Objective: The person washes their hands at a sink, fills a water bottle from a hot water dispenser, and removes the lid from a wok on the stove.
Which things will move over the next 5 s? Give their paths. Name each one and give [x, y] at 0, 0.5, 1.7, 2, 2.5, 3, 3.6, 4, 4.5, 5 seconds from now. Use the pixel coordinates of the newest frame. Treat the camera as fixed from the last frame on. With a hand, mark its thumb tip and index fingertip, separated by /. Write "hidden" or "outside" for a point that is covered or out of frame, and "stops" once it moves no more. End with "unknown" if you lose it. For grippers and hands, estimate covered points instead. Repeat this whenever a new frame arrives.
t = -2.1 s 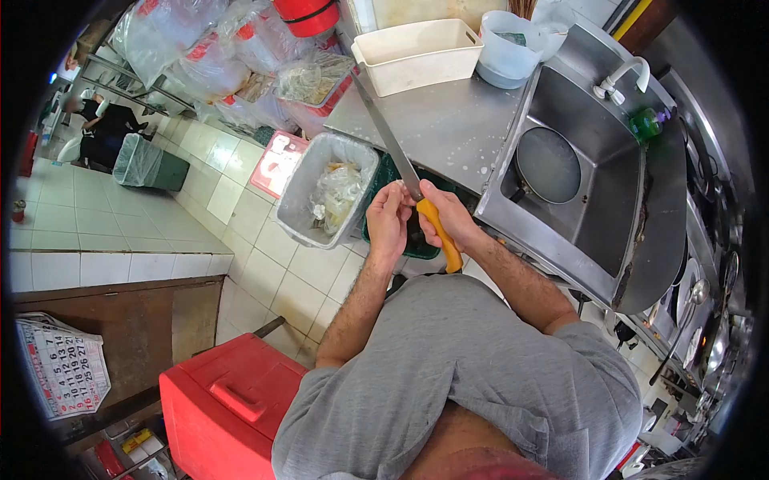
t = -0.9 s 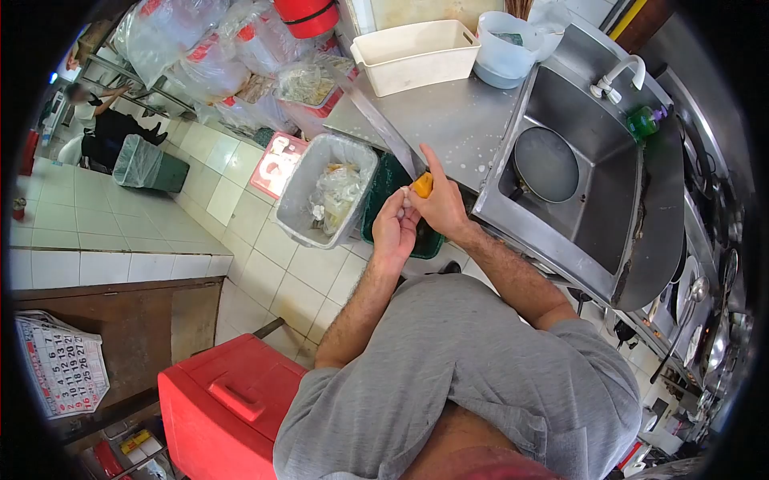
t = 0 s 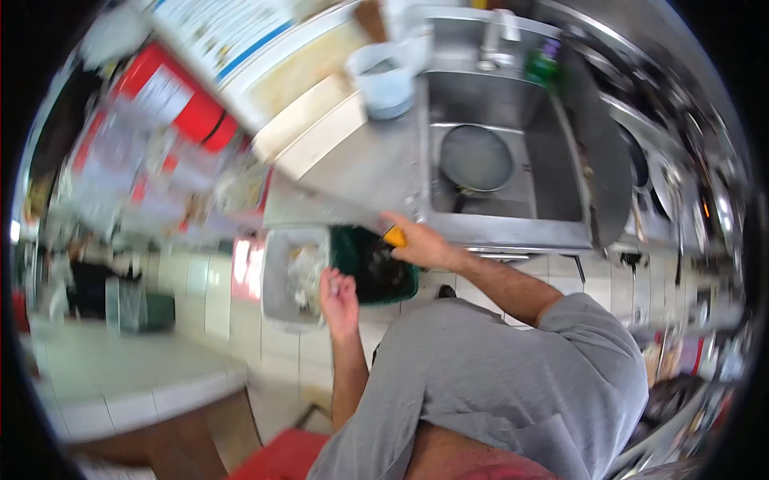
long knife with yellow handle: [344, 210] [440, 221] [644, 422] [653, 421] [679, 395] outside outside outside outside outside
small white garlic cloves: [335, 288] [377, 274] [622, 327] [658, 318] hidden hidden hidden hidden hidden hidden
left hand: [323, 272]/[327, 273] [382, 256]/[381, 262] [631, 318]/[628, 325] [667, 312]/[663, 315] [628, 299]/[625, 297] [642, 326]/[642, 322] [600, 352]/[601, 345] [599, 375]/[596, 373] [586, 354]/[581, 352] [603, 342]/[597, 342]
right hand: [395, 253]/[386, 216] [459, 296]/[474, 261] [631, 432]/[638, 437] [647, 422]/[653, 430] [673, 403]/[677, 407] outside unknown

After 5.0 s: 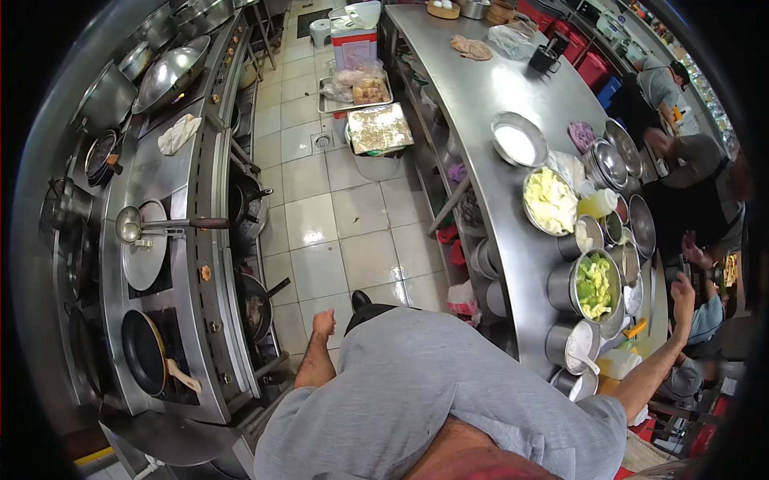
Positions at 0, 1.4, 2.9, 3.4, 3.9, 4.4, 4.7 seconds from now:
white faucet handle: hidden outside [150, 457] stops
left hand: [332, 308]/[334, 317] outside outside [189, 479]/[185, 474] [185, 479]/[183, 475] [181, 476]/[178, 471] [174, 472]/[175, 471]
right hand: [676, 288]/[678, 273] outside [156, 462]/[149, 453] outside outside [178, 475]/[177, 474] [175, 475]/[170, 474]

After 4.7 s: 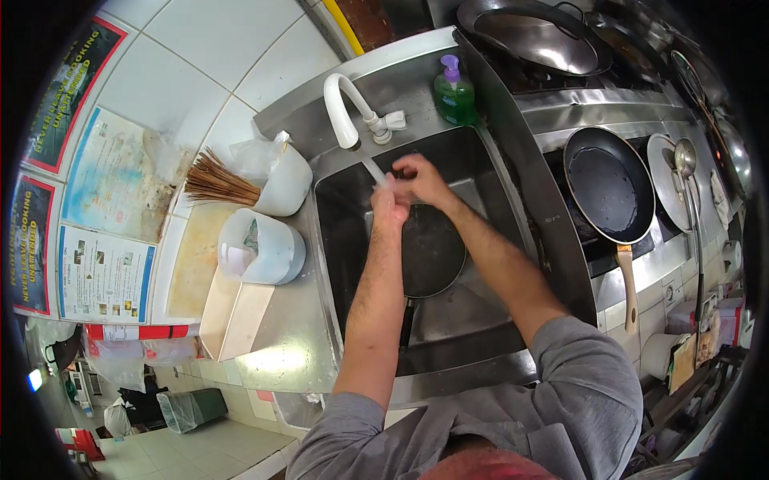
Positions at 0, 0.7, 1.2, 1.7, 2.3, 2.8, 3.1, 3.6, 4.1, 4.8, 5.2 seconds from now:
small white garlic cloves: hidden hidden hidden hidden [664, 393] [706, 362] [704, 341] [700, 341] [703, 344] hidden hidden
white faucet handle: [394, 120] [394, 120] [405, 132] [405, 132] hidden hidden hidden hidden hidden hidden hidden
left hand: [386, 172]/[392, 176] [393, 275]/[401, 290] [464, 381]/[464, 370] [613, 448]/[615, 440] [675, 383]/[671, 390] [714, 354]/[711, 359] [710, 331]/[708, 337] [704, 330]/[702, 335] [706, 337]/[704, 339] unknown
right hand: [394, 182]/[390, 168] [394, 108]/[403, 116] [461, 341]/[434, 356] [631, 421]/[619, 417] [663, 442]/[660, 437] [692, 421]/[687, 430] [703, 410]/[691, 422] [688, 409]/[680, 422] [684, 411]/[679, 424] unknown

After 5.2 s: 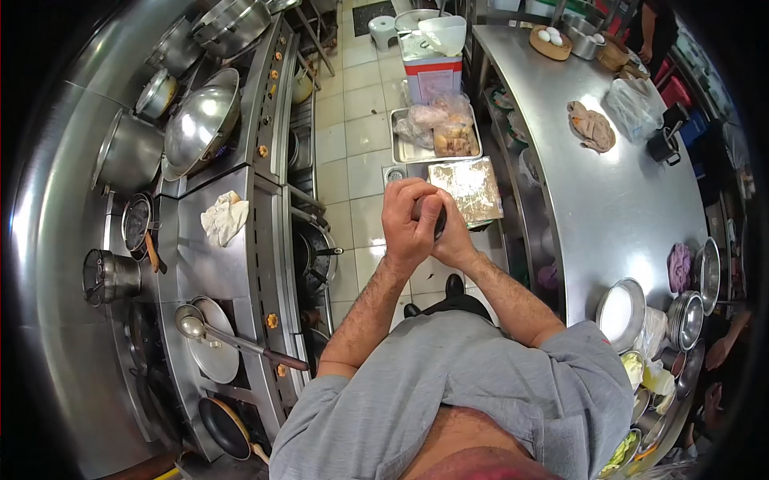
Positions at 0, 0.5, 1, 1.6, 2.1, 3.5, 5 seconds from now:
black metal water bottle: [430, 216] [435, 228] [442, 147] [340, 74] [300, 26] outside outside
left hand: [438, 196]/[430, 191] [345, 230]/[354, 222] [358, 328]/[359, 335] [307, 148]/[305, 145] [310, 36]/[299, 27] outside outside
right hand: [410, 239]/[429, 190] [422, 248]/[443, 203] [427, 171]/[448, 126] [332, 85]/[347, 56] [291, 33]/[299, 16] outside outside

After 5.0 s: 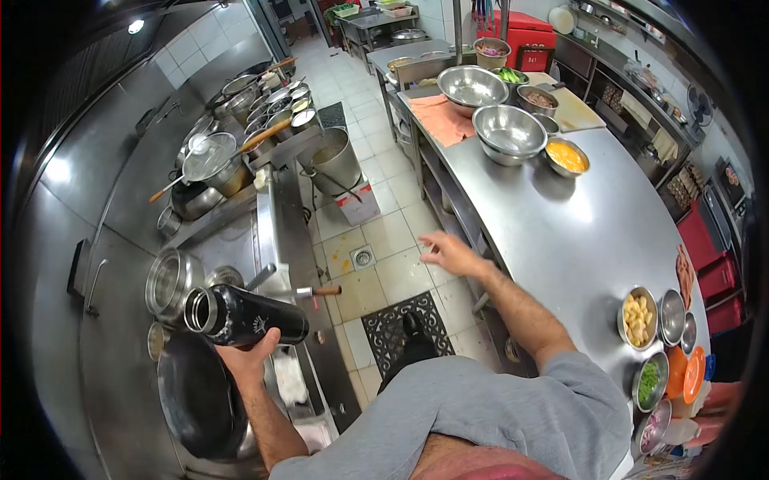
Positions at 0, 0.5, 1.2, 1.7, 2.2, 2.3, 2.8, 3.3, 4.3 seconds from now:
black metal water bottle: [248, 317] [277, 138] [331, 59] [339, 40] [343, 30] [339, 31] [337, 32] [324, 34] [312, 27]
left hand: [275, 330]/[238, 303] [293, 147]/[275, 133] [342, 61]/[331, 58] [346, 41]/[338, 39] [350, 31]/[342, 28] [346, 32]/[338, 30] [342, 32]/[336, 31] [329, 34]/[321, 33] [316, 26]/[310, 27]
right hand: [423, 259]/[421, 239] [462, 86]/[464, 73] outside outside [485, 1]/outside [495, 4]/[506, 1] outside [391, 28]/[393, 28] [367, 51]/[368, 51]

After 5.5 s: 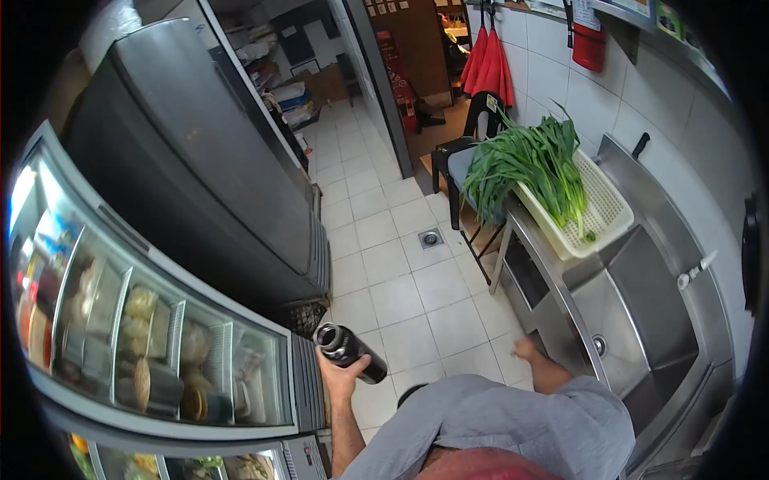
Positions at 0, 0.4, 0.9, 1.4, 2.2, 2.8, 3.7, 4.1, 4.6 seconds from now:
black metal water bottle: [350, 352] [329, 223] [375, 124] [386, 91] [420, 62] [444, 51] [474, 37] [493, 36] [521, 38]
left hand: [369, 358]/[335, 338] [341, 226]/[322, 215] [380, 127]/[373, 117] [390, 90]/[386, 87] [416, 65]/[416, 57] [427, 63]/[427, 62] [474, 39]/[476, 38] [492, 37]/[496, 35] [518, 39]/[524, 38]
right hand: [509, 356]/[514, 347] [400, 243]/[401, 233] [372, 141]/[382, 122] [385, 101]/[393, 90] [417, 65]/[423, 62] [440, 52]/[448, 51] [471, 39]/[476, 37] [494, 40]/[500, 39] [549, 53]/[554, 54]

